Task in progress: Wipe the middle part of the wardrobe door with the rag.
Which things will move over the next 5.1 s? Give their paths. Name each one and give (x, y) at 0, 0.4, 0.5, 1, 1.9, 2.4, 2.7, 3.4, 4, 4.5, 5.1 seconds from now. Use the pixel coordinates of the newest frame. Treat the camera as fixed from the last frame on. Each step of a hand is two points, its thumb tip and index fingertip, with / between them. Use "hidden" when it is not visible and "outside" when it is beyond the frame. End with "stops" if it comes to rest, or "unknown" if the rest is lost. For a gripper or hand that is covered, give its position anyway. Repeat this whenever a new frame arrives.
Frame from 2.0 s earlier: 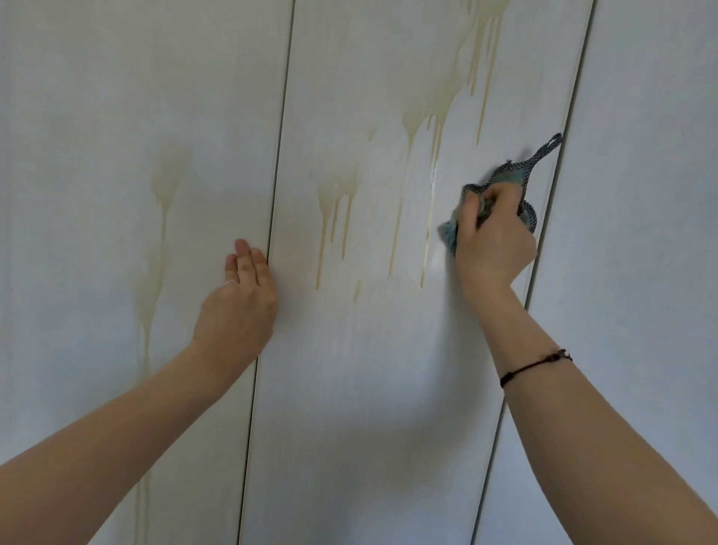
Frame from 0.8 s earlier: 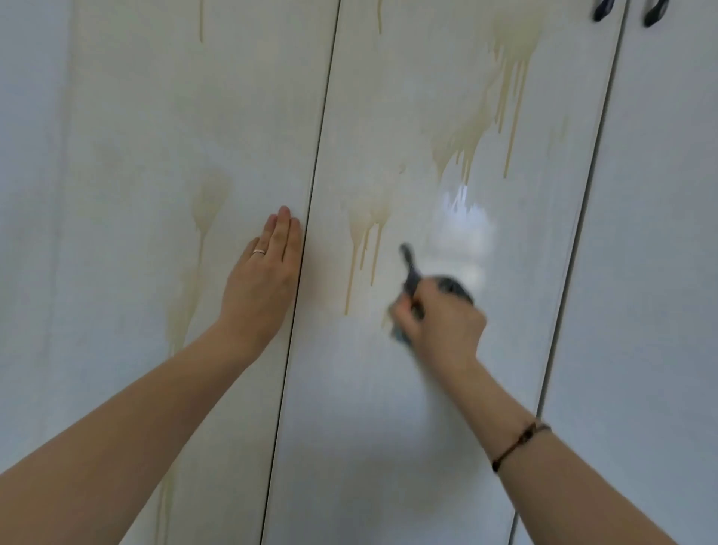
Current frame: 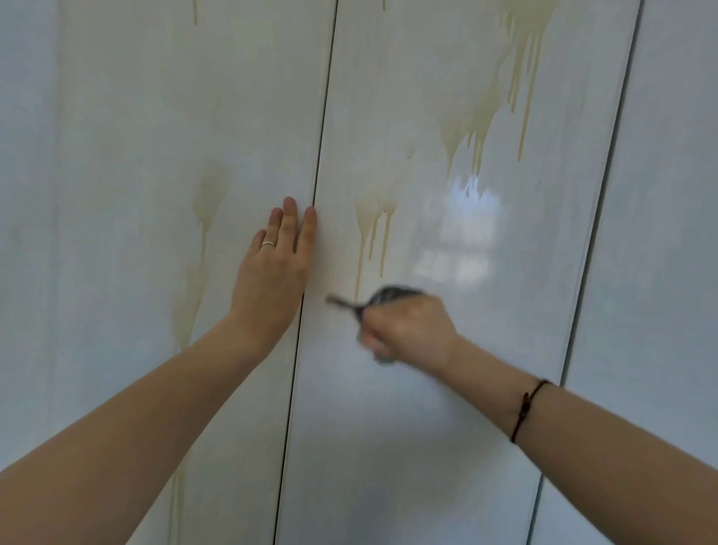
gray-green rag with hanging loop: (384, 305) (352, 329) (348, 320) (323, 342) (369, 235) (438, 178) (325, 270) (340, 129) (455, 81) (384, 50) (380, 2)
left hand: (279, 259)/(299, 208) (276, 254)/(298, 208) (274, 261)/(299, 214) (259, 254)/(295, 216) (268, 249)/(286, 216) (255, 260)/(285, 221) (253, 246)/(285, 225) (259, 150)/(300, 102) (292, 136)/(310, 92) (289, 83)/(311, 45) outside
right hand: (373, 327)/(387, 328) (343, 341)/(354, 340) (341, 336)/(352, 338) (323, 361)/(326, 362) (345, 245)/(356, 251) (418, 184)/(432, 201) (320, 306)/(327, 296) (316, 170)/(320, 155) (434, 96)/(445, 101) (349, 75)/(364, 78) (359, 13)/(360, 12)

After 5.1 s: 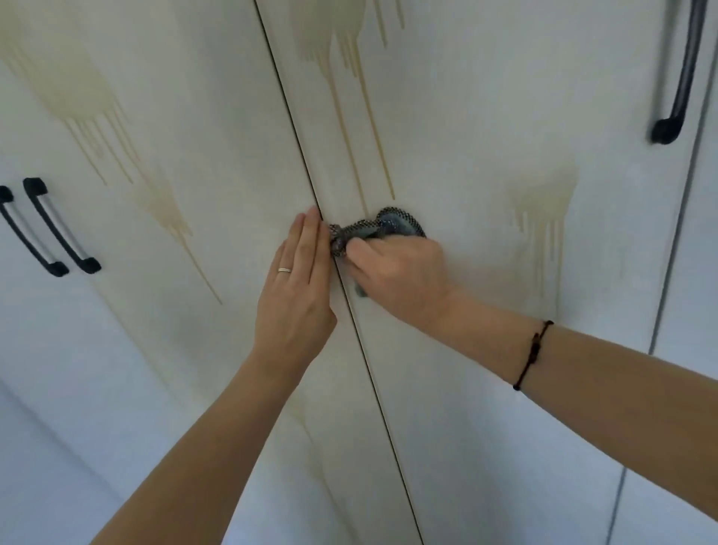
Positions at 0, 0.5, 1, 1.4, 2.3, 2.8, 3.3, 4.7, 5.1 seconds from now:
gray-green rag with hanging loop: (376, 231) (487, 281) (527, 327) (552, 385) (632, 315) (648, 258) (644, 241) (565, 260) (519, 304)
left hand: (302, 280)/(314, 224) (325, 296)/(314, 225) (330, 293)/(315, 232) (325, 295)/(312, 233) (321, 291)/(311, 234) (323, 295)/(311, 238) (326, 293)/(312, 236) (325, 303)/(313, 235) (324, 302)/(313, 237)
right hand: (359, 252)/(363, 262) (477, 283)/(493, 291) (528, 343)/(532, 348) (550, 385)/(561, 393) (636, 314)/(633, 324) (642, 243)/(643, 261) (649, 226)/(640, 237) (566, 242)/(564, 256) (512, 284)/(520, 310)

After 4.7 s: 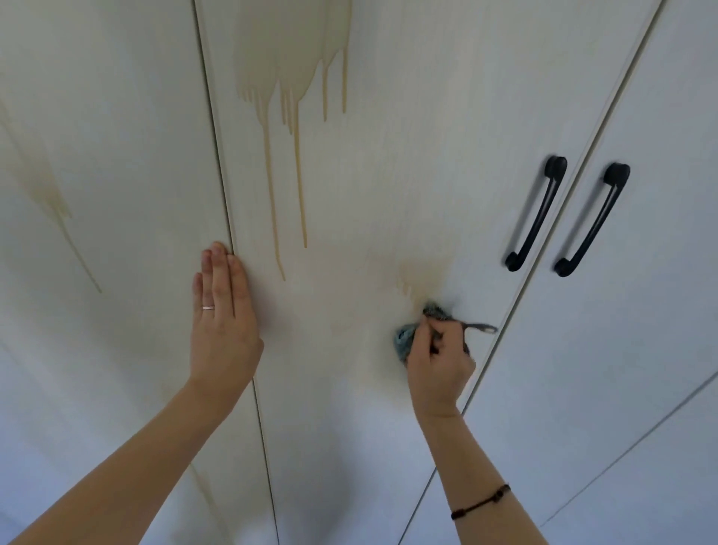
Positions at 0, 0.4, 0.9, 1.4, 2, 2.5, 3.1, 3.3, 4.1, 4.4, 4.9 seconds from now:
gray-green rag with hanging loop: (424, 329) (385, 351) (361, 340) (424, 286) (514, 214) (450, 266) (410, 242) (482, 144) (286, 296) (298, 277) (268, 286)
left hand: (217, 318)/(215, 256) (215, 318)/(216, 256) (214, 309)/(217, 258) (208, 309)/(222, 253) (199, 230)/(205, 163) (202, 227)/(206, 162) (206, 224)/(208, 162) (208, 225)/(210, 164) (197, 226)/(211, 164) (176, 206)/(216, 168) (150, 211)/(203, 162)
right hand: (429, 315)/(425, 325) (385, 334)/(385, 355) (356, 332)/(360, 348) (431, 275)/(431, 283) (503, 226)/(529, 213) (443, 272)/(471, 249) (386, 258)/(396, 229) (462, 161)/(498, 129) (259, 301)/(255, 291) (283, 273)/(281, 261) (263, 283)/(253, 270)

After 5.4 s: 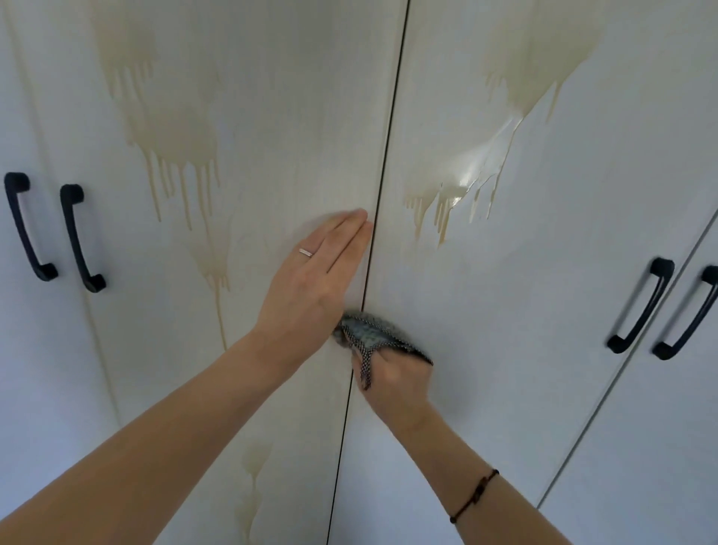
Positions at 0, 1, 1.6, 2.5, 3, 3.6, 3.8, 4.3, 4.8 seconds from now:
gray-green rag with hanging loop: (376, 338) (387, 255) (379, 292) (473, 200) (530, 190) (562, 274) (677, 196) (622, 262) (683, 232)
left hand: (331, 250)/(356, 222) (317, 163)/(368, 132) (319, 165)/(363, 128) (366, 152)/(374, 70) (363, 144)/(368, 73) (369, 137)/(366, 72) (371, 144)/(367, 73) (369, 142)/(360, 76) (373, 146)/(363, 84)
right hand: (358, 333)/(360, 331) (357, 252)/(374, 267) (356, 298)/(374, 316) (432, 198)/(454, 226) (485, 188)/(507, 214) (531, 265)/(545, 295) (618, 209)/(632, 237) (574, 263)/(586, 292) (636, 244)/(653, 269)

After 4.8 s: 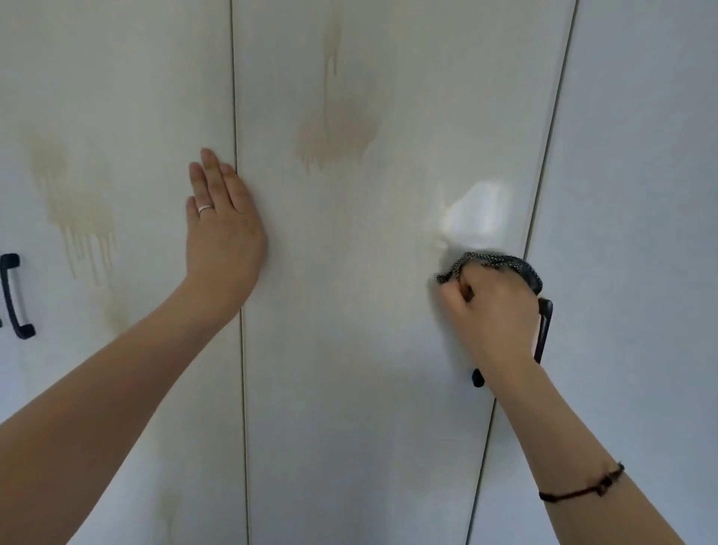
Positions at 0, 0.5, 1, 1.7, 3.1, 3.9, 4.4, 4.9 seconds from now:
gray-green rag with hanging loop: (491, 267) (479, 224) (325, 251) (261, 165) (270, 53) (289, 134) outside (371, 218)
left hand: (220, 212)/(208, 168) (210, 175)/(212, 129) (204, 131)/(214, 81) (195, 145)/(217, 96) (188, 57)/outside (202, 49)/(202, 4) (211, 68)/outside (212, 48)/outside
right hand: (459, 280)/(473, 301) (440, 231)/(461, 251) (301, 266)/(322, 265) (243, 201)/(252, 196) (234, 73)/(250, 78) (262, 148)/(277, 150) outside (350, 237)/(361, 245)

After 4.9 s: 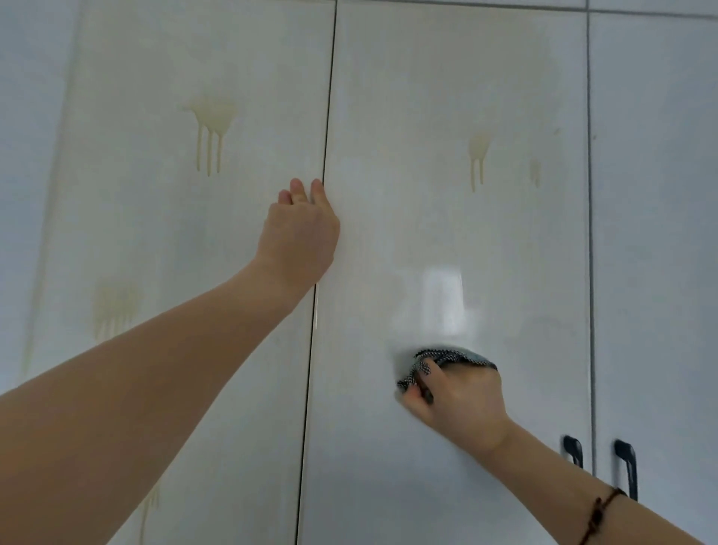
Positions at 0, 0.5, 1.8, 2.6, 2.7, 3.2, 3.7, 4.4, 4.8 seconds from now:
gray-green rag with hanging loop: (441, 362) (442, 141) (461, 101) (539, 344) (536, 298) (515, 112) (571, 370) (541, 87) (554, 173)
left hand: (305, 221)/(311, 175) (302, 221)/(311, 177) (306, 226)/(314, 186) (304, 220)/(312, 177) (305, 218)/(310, 177) (298, 218)/(307, 185) (290, 237)/(293, 205) (294, 124)/(291, 87) (294, 128)/(298, 77)
right hand: (419, 380)/(436, 391) (422, 164)/(435, 169) (455, 113)/(472, 128) (507, 351)/(526, 372) (505, 311)/(531, 332) (503, 124)/(525, 135) (536, 368)/(561, 393) (526, 106)/(539, 125) (528, 185)/(552, 195)

